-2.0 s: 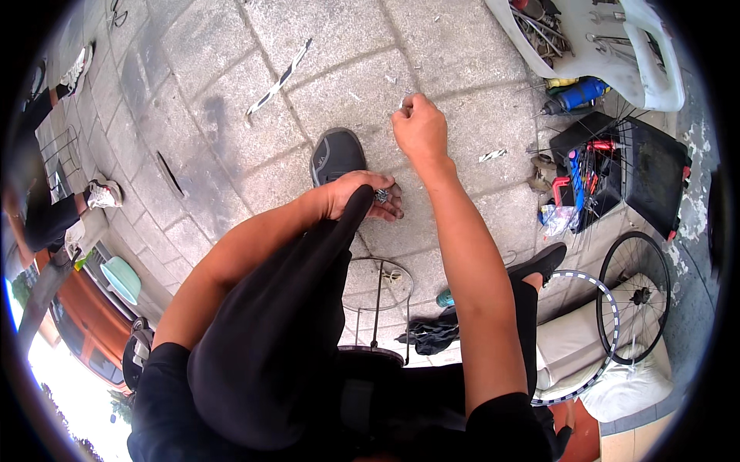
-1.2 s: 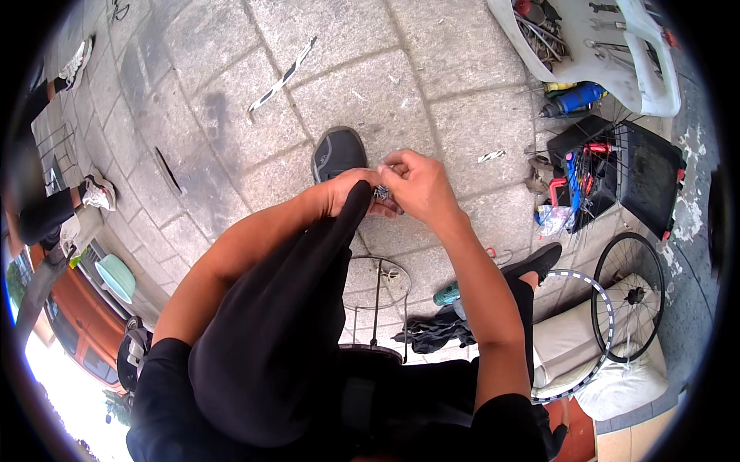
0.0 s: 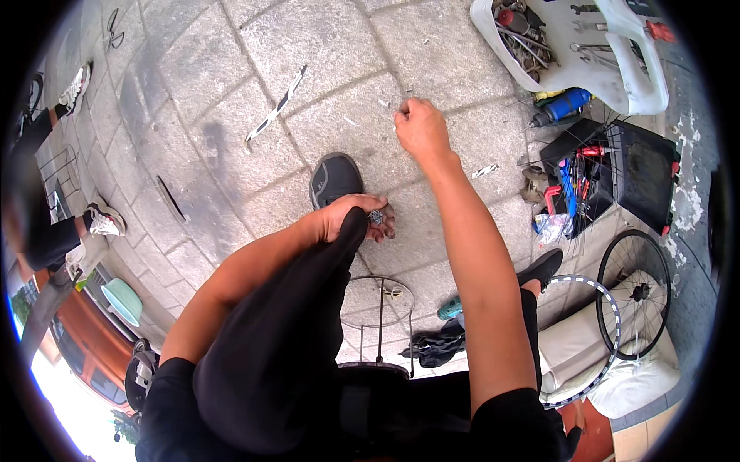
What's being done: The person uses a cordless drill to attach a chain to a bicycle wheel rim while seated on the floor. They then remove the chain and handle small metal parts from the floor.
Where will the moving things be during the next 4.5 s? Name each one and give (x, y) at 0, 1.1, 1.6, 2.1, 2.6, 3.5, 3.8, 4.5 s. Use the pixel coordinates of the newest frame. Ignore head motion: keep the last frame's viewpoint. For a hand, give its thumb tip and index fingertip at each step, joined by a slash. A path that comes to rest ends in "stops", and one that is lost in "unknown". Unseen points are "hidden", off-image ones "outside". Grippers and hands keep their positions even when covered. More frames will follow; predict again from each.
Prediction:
handful of small silver spoke nipples: (376, 216) (372, 222) (370, 217) (371, 218) (373, 221) (363, 205) (360, 200) hidden
left hand: (384, 199)/(390, 215) (376, 224)/(388, 219) (379, 197)/(384, 213) (379, 199)/(385, 217) (384, 204)/(389, 220) (375, 193)/(378, 205) (371, 178)/(370, 194) unknown
right hand: (399, 114)/(406, 109) (370, 222)/(379, 210) (403, 92)/(411, 88) (419, 86)/(426, 78) (425, 40)/(428, 40) (370, 225)/(377, 206) (481, 238)/(485, 232) (346, 345)/(347, 339)

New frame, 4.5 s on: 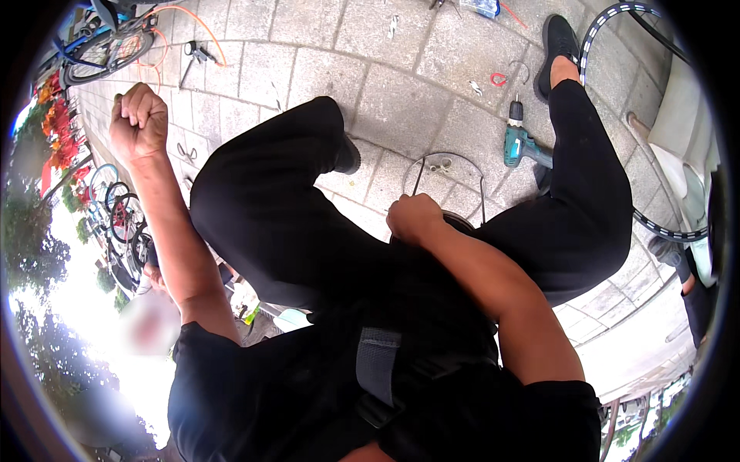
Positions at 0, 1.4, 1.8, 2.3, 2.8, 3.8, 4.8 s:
white cut-open plastic jug of tools: outside outside outside outside outside (161, 11) outside
left hand: (121, 91)/(123, 112) (158, 122)/(159, 139) (145, 123)/(146, 139) (146, 127)/(151, 141) (180, 59)/(193, 77) (176, 85)/(168, 115) (151, 116)/(154, 101)
right hand: (399, 222)/(406, 221) (399, 214)/(412, 212) (407, 207)/(419, 203) (342, 59)/(350, 44) outside outside (223, 6)/(226, 1)

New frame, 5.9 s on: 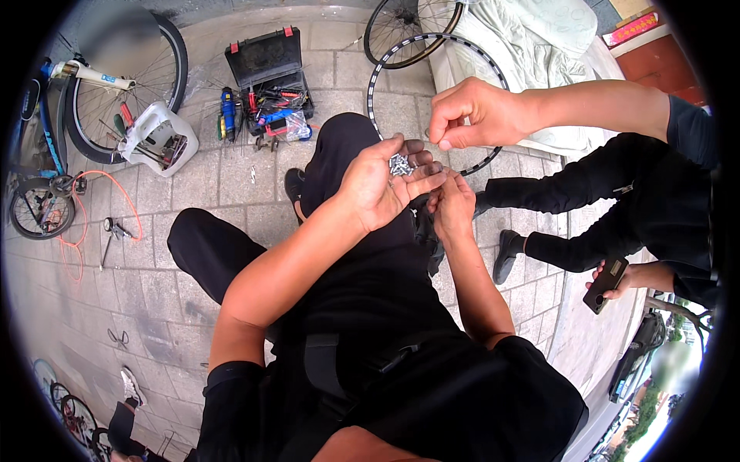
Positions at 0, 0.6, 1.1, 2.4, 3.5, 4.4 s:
handful of small silver spoke nipples: (400, 165) (362, 171) (286, 207) (279, 229) hidden hidden
left hand: (399, 135)/(415, 146) (344, 136)/(363, 156) (260, 188)/(271, 174) (259, 205)/(269, 190) (240, 255)/(254, 274) (222, 195)/(228, 213)
right hand: (440, 170)/(433, 171) (416, 143)/(396, 147) (300, 161)/(273, 184) (288, 184)/(275, 195) (270, 127)/(271, 134) (378, 221)/(363, 228)

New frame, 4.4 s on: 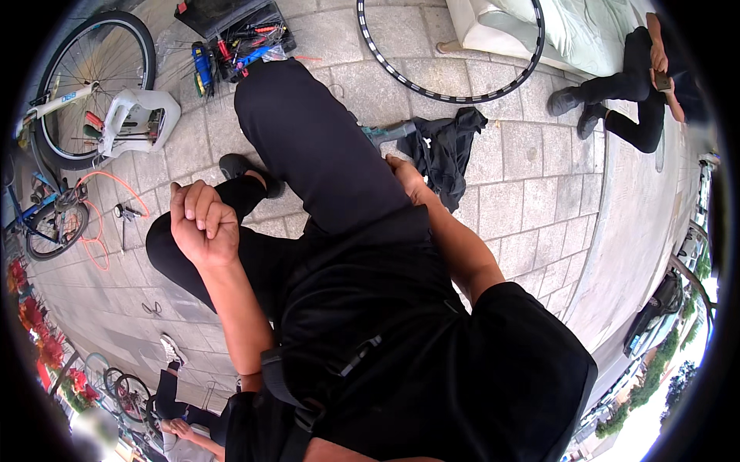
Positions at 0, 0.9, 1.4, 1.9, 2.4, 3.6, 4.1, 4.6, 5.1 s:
handful of small silver spoke nipples: hidden hidden hidden hidden hidden (211, 190) (198, 201) (208, 215) (244, 180)
left hand: (174, 186)/(181, 207) (198, 162)/(203, 179) (194, 176)/(199, 192) (198, 180)/(203, 193) (198, 183)/(203, 195) (191, 169)/(190, 139) (148, 214)/(163, 154) (144, 261)/(144, 184) (130, 288)/(121, 236)
right hand: (382, 156)/(367, 165) (408, 173)/(405, 182) (374, 177)/(372, 179) (377, 176)/(373, 178) (371, 141)/(372, 147) (260, 50)/(246, 56) (212, 123)/(192, 142) (204, 168)/(185, 190) (233, 154)/(233, 174)

